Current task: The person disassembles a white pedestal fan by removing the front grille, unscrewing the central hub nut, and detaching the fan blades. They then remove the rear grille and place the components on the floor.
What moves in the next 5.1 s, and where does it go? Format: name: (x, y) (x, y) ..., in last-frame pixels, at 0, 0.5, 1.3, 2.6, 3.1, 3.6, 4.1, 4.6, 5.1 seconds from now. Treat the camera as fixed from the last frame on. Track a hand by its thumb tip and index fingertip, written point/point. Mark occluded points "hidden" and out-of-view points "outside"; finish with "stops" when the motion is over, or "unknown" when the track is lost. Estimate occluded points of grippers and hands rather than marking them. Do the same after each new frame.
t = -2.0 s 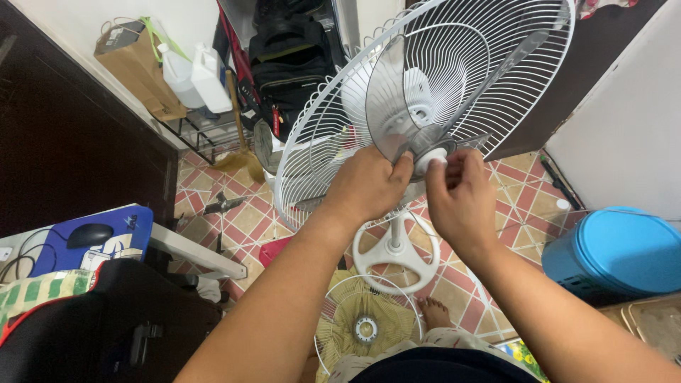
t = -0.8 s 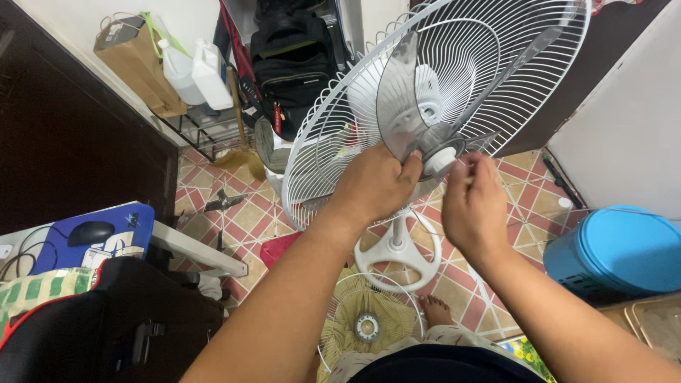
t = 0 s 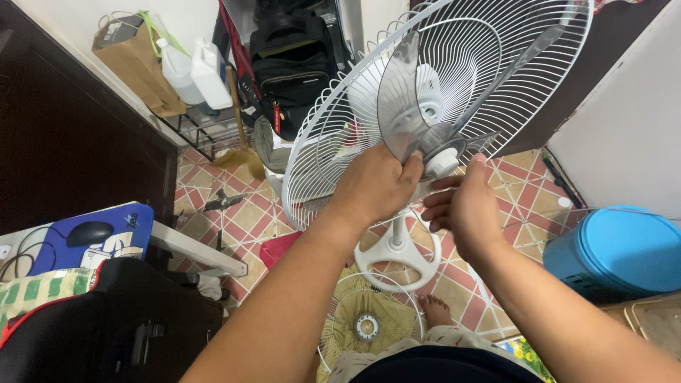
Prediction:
round white blade cap nut: (442, 163) (442, 162) (440, 163) (438, 163) (438, 163) (436, 165) (431, 171) (438, 216) (420, 222)
left hand: (419, 154)/(413, 161) (419, 154)/(413, 157) (417, 152)/(410, 158) (414, 152)/(407, 159) (415, 151)/(406, 158) (412, 150)/(404, 154) (409, 151)/(393, 149) (358, 190)/(406, 174) (338, 195)/(402, 178)
right hand: (470, 159)/(440, 184) (434, 172)/(457, 158) (429, 171)/(457, 153) (454, 162)/(429, 177) (429, 176)/(449, 154) (459, 159)/(428, 181) (450, 166)/(433, 168) (455, 190)/(420, 197) (458, 192)/(398, 208)

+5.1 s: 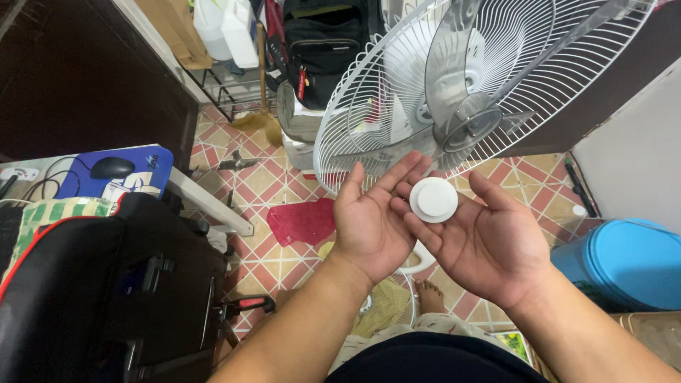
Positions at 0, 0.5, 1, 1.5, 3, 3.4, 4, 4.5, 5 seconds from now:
round white blade cap nut: (433, 199) (415, 193) (378, 277) (370, 307) hidden hidden (384, 299) stops
translucent gray five-blade fan rotor: (468, 122) (468, 122) (468, 122) (468, 122) (468, 122) (468, 122) (459, 104) (456, 107) (458, 116)
left hand: (356, 163)/(421, 155) (337, 159)/(408, 149) (353, 269)/(374, 260) (365, 308)/(365, 302) (367, 291)/(374, 290) (433, 183)/(409, 168) (478, 123)/(448, 91) (475, 129)/(447, 102) (475, 135)/(448, 117)
right hand: (476, 173)/(413, 183) (402, 222)/(421, 156) (376, 301)/(372, 257) (371, 320)/(361, 296) (404, 279)/(403, 261) (496, 156)/(506, 145) (500, 114)/(491, 84) (503, 111)/(491, 90) (505, 114)/(490, 99)

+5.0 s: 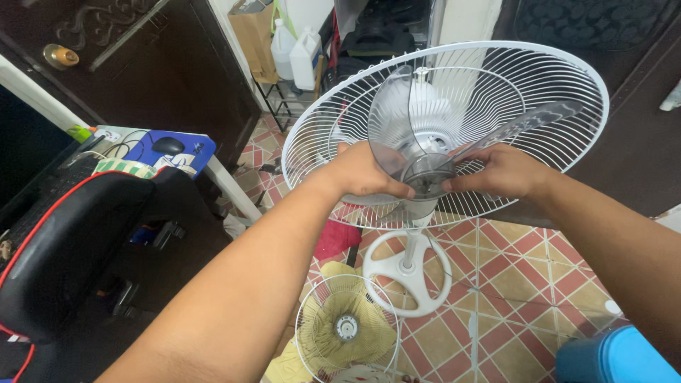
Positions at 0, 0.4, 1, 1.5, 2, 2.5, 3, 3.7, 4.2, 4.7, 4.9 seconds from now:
translucent gray five-blade fan rotor: (428, 177) (426, 177) (450, 170) (442, 182) (442, 195) (438, 199) (437, 206) (440, 257) (451, 244) (448, 246) (439, 228)
left hand: (410, 201)/(401, 180) (405, 203)/(405, 173) (420, 196)/(423, 168) (412, 208)/(424, 179) (406, 220)/(421, 189) (397, 225)/(414, 193) (392, 230)/(418, 194) (386, 268)/(396, 249) (379, 254)/(410, 241) (349, 184)/(401, 218) (324, 168)/(388, 195)
right hand: (447, 188)/(448, 169) (450, 189)/(458, 169) (459, 185)/(464, 169) (458, 199)/(462, 186) (464, 209)/(474, 199) (459, 211)/(464, 204) (461, 218)/(472, 209) (473, 243)/(462, 236) (483, 245)/(464, 242) (465, 246)/(470, 246) (459, 227)/(449, 239)

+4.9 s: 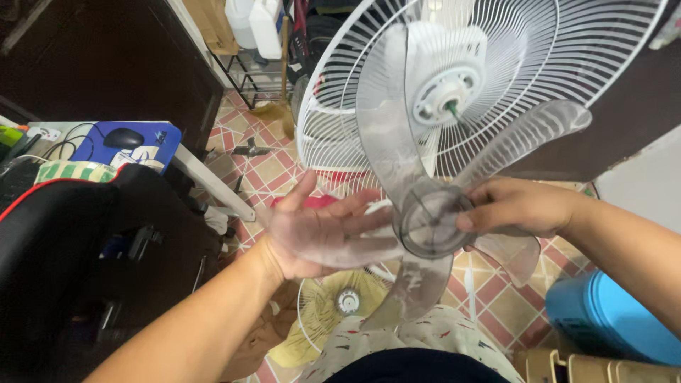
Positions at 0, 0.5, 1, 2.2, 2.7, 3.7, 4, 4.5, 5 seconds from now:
translucent gray five-blade fan rotor: (434, 220) (423, 223) (420, 207) (412, 235) (353, 305) (339, 291) (343, 290) (345, 297) (345, 297)
left hand: (307, 169)/(381, 194) (316, 188)/(369, 192) (303, 182)/(362, 175) (294, 206)/(359, 203) (262, 303)/(314, 285) (302, 300)/(322, 295) (307, 297)/(323, 292) (307, 307)/(318, 306) (303, 297)/(311, 295)
right hand: (459, 223)/(446, 233) (470, 209)/(423, 223) (472, 190)/(418, 206) (455, 217)/(408, 232) (376, 291)/(361, 304) (353, 294)/(353, 293) (357, 294)/(357, 290) (357, 298)/(362, 284) (354, 301)/(358, 279)

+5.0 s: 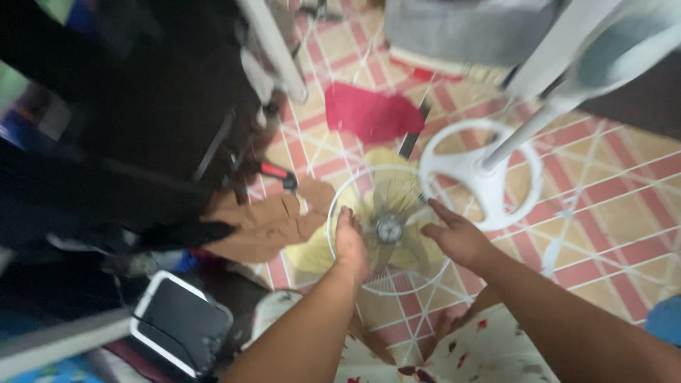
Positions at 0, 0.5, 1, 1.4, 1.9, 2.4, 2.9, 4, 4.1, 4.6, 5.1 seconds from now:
left hand: (344, 210)/(352, 212) (553, 59)/(528, 57) outside outside unknown
right hand: (426, 231)/(432, 201) (638, 117)/(626, 82) outside unknown

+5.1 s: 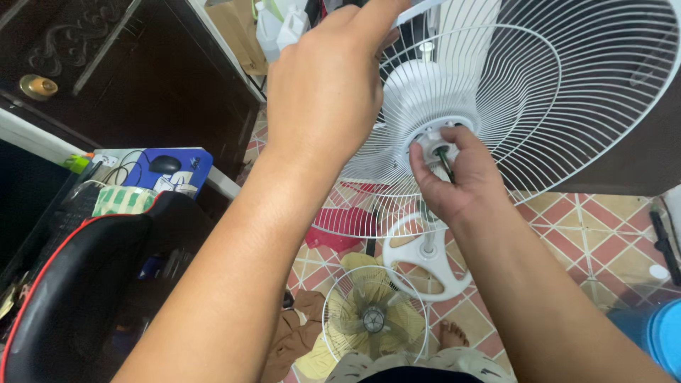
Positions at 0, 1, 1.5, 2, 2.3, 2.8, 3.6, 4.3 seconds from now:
left hand: (375, 41)/outside (371, 42)/outside (374, 44)/outside (372, 39)/outside (377, 39)/outside (376, 42)/outside (379, 41)/(412, 1) (380, 46)/(413, 2)
right hand: (445, 128)/(438, 136) (473, 151)/(442, 163) (464, 131)/(432, 142) (450, 140)/(459, 124) (463, 146)/(426, 146) (440, 126)/(443, 129) (434, 159)/(454, 124) (468, 132)/(434, 137)

